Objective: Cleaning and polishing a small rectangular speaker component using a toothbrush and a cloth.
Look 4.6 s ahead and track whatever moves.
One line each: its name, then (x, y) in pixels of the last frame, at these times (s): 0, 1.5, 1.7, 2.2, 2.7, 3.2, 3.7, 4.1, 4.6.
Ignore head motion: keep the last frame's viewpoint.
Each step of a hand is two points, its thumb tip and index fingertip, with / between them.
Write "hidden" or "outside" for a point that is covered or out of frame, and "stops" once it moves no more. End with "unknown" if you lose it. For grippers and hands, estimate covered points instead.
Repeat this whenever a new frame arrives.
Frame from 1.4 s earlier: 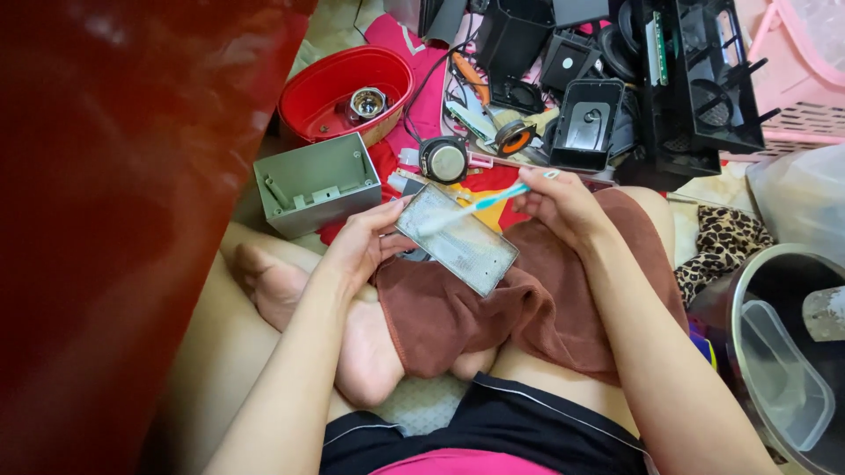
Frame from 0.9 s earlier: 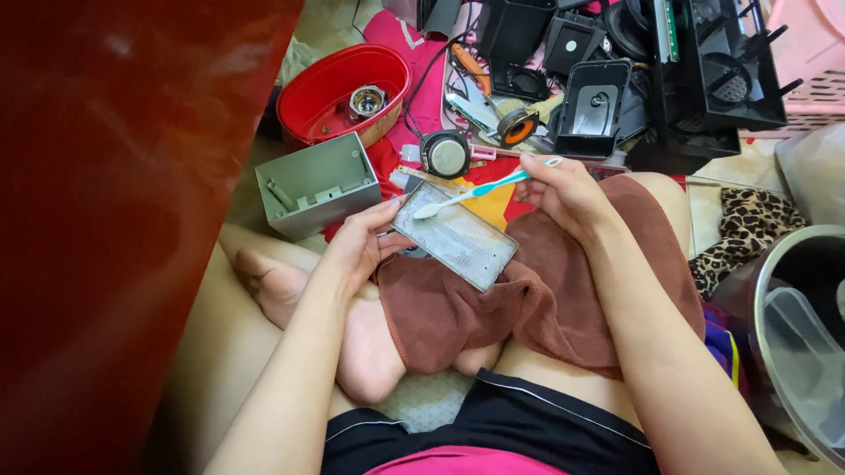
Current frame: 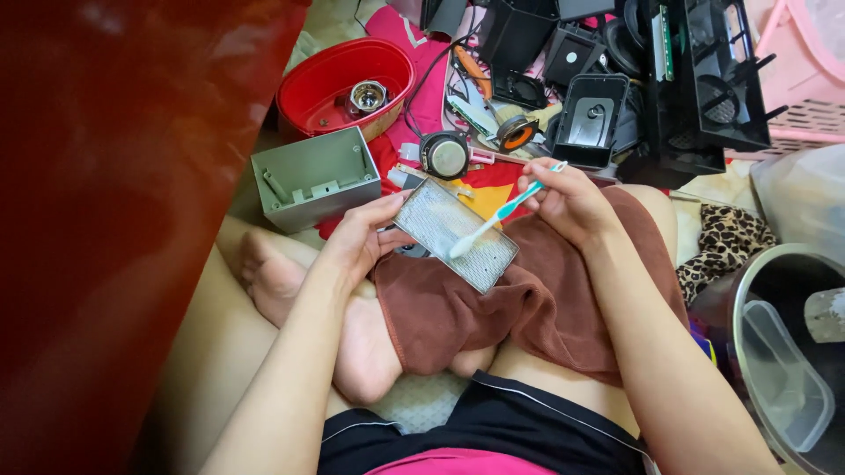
rectangular metal mesh speaker grille: (457, 237) (464, 256) (462, 252) (463, 242) (461, 243) (458, 241) (460, 245) stops
teal and white toothbrush: (508, 208) (513, 223) (494, 190) (496, 196) (518, 210) (488, 189) (493, 195) (502, 214) (498, 186)
left hand: (403, 198)/(412, 190) (410, 213)/(417, 210) (407, 209)/(413, 207) (406, 202)/(414, 200) (403, 202)/(411, 199) (402, 202)/(410, 200) (407, 207)/(413, 202) (409, 205)/(417, 202) (410, 207)/(418, 196)
right hand: (536, 164)/(528, 164) (539, 166)/(523, 167) (546, 161)/(526, 158) (538, 155)/(518, 151) (545, 149)/(526, 154) (543, 147)/(518, 152) (545, 154)/(523, 157) (537, 154)/(516, 163) (549, 147)/(530, 151)

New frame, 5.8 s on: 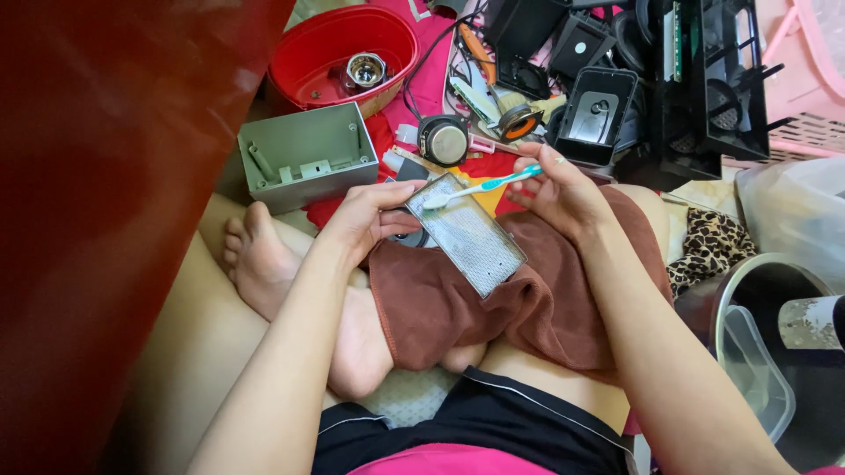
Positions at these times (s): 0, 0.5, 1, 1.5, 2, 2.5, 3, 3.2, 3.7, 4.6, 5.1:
rectangular metal mesh speaker grille: (465, 235) (461, 238) (453, 240) (458, 240) (460, 238) (459, 238) (454, 260) (457, 267) (465, 249) (431, 272) (434, 272)
teal and white toothbrush: (491, 185) (499, 207) (482, 186) (482, 191) (506, 212) (510, 216) (524, 193) (524, 197) (533, 186) (526, 177) (523, 185)
left hand: (411, 189)/(420, 181) (409, 186)/(418, 185) (405, 181)/(415, 195) (411, 183)/(417, 194) (413, 189)/(412, 194) (410, 192)/(414, 188) (415, 209)/(416, 212) (426, 217)/(424, 219) (421, 200)/(427, 195) (414, 177)/(438, 199) (420, 210)/(437, 213)
right hand: (545, 146)/(523, 146) (536, 149)/(509, 152) (539, 151)/(514, 151) (537, 159)/(510, 152) (540, 153)/(515, 151) (539, 148)/(512, 149) (574, 146)/(545, 144) (575, 150)/(546, 149) (584, 143)/(555, 144) (572, 134)/(544, 135) (575, 143)/(547, 141)

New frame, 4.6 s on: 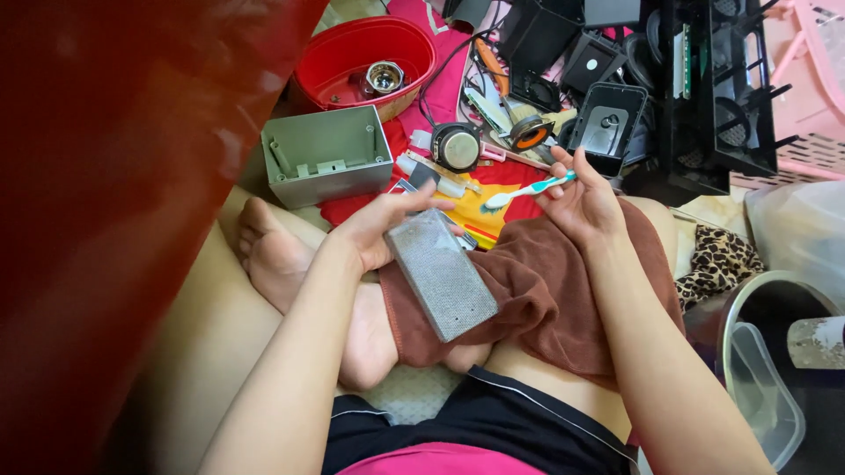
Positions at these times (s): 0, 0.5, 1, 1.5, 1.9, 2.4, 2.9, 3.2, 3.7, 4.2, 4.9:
teal and white toothbrush: (539, 187) (539, 196) (520, 250) (489, 214) (488, 206) (488, 221) (485, 226) (488, 231) (493, 226) (486, 235) (481, 204)
left hand: (430, 180)/(451, 204) (434, 213)/(450, 217) (422, 188)/(450, 237) (423, 180)/(459, 231) (419, 169)/(458, 217) (413, 168)/(456, 215) (420, 175)/(455, 225) (422, 179)/(454, 227) (421, 179)/(453, 224) (416, 172)/(457, 219) (419, 170)/(459, 218)
right hand: (586, 147)/(557, 147) (589, 155)/(561, 152) (550, 190)/(524, 184) (535, 172)/(519, 174) (535, 163)/(517, 163) (534, 168)/(513, 168) (535, 177)/(512, 176) (538, 182)/(514, 180) (541, 179)/(518, 176) (528, 181)/(506, 181) (538, 168)/(517, 168)

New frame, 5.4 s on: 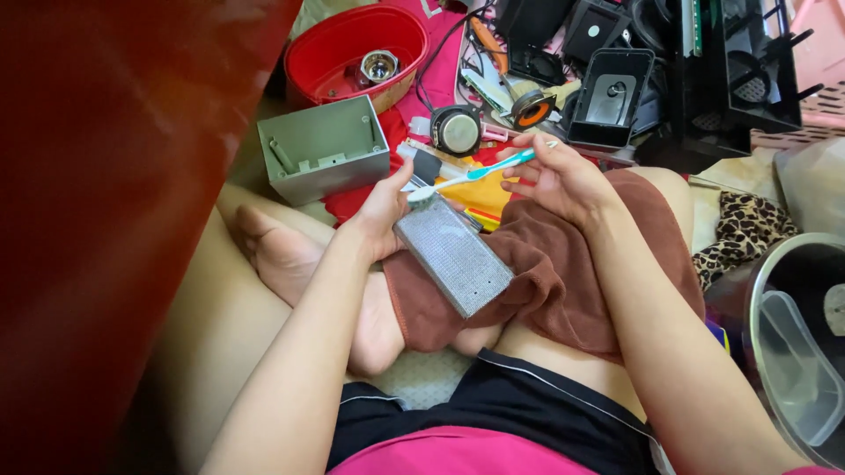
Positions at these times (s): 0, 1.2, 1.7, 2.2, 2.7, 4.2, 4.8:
rectangular metal mesh speaker grille: (453, 256) (452, 267) (445, 259) (434, 237) (533, 221) (566, 259) (574, 224)
teal and white toothbrush: (478, 174) (499, 215) (582, 268) (674, 327) (775, 392) stops
brown cloth: (544, 274) (544, 274) (544, 274) (544, 274) (544, 274) (543, 309) (578, 292)
left hand: (408, 145)/(454, 194) (443, 189)/(452, 211) (424, 200)/(447, 210) (389, 199)/(406, 204) (469, 198)/(477, 192) (520, 255)/(536, 222) (496, 203)/(516, 201)
right hand: (536, 135)/(517, 138) (537, 152)/(517, 155) outside outside (707, 335)/(705, 368) (694, 213)/(706, 228) (768, 207)/(722, 208)

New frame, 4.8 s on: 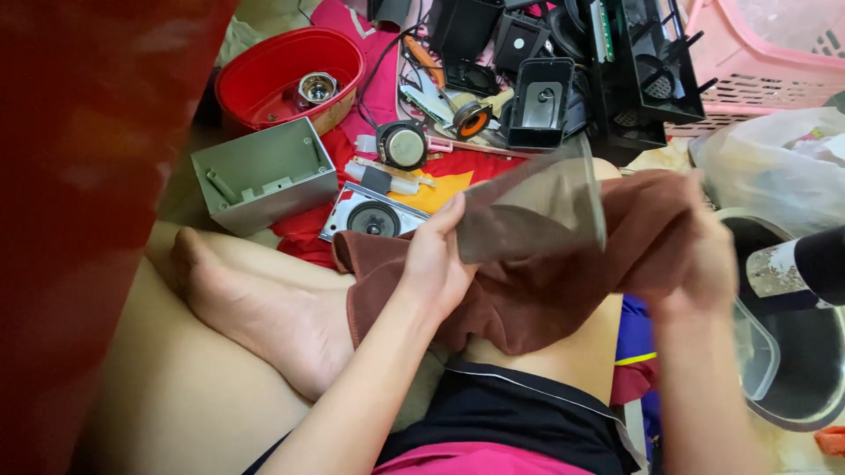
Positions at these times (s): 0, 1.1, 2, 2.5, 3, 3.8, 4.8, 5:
rectangular metal mesh speaker grille: (533, 208) (395, 269) (410, 265) (392, 266) (392, 263) (394, 248) (396, 257) (394, 256)
brown cloth: (541, 274) (453, 255) (480, 249) (480, 243) (471, 240) (461, 233) (480, 255) (471, 250)
left hand: (458, 196)/(477, 192) (422, 194)/(458, 186) (409, 194)/(433, 171) (389, 187)/(406, 164) (375, 189)/(386, 168) (374, 190)/(386, 170) (371, 197)/(392, 175) (369, 195)/(391, 171)
right hand: (695, 178)/(658, 184) (410, 256)/(406, 232) (427, 221)/(419, 210) (404, 212)/(398, 197) (387, 227)/(369, 213) (408, 302)/(391, 314) (535, 194)/(517, 179) (506, 170)/(499, 155)

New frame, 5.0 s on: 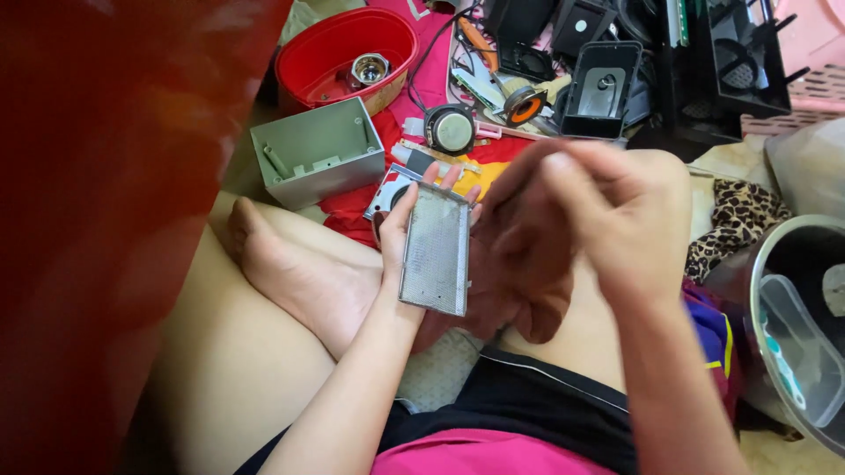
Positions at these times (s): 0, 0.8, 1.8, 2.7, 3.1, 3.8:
rectangular metal mesh speaker grille: (436, 249) (414, 266) (444, 234) (683, 243) (630, 236) (600, 247)
brown cloth: (518, 248) (456, 223) (512, 249) (535, 299) (525, 289) (551, 282)
left hand: (413, 187)/(437, 163) (396, 188)/(412, 160) (403, 178)/(432, 159) (624, 258)/(671, 252) (574, 207)/(594, 204) (557, 238)/(558, 223)
right hand: (561, 165)/(553, 148) (419, 259)/(408, 238) (558, 197)/(579, 182) (684, 230)/(687, 226) (658, 209)/(640, 206) (678, 179)/(688, 147)

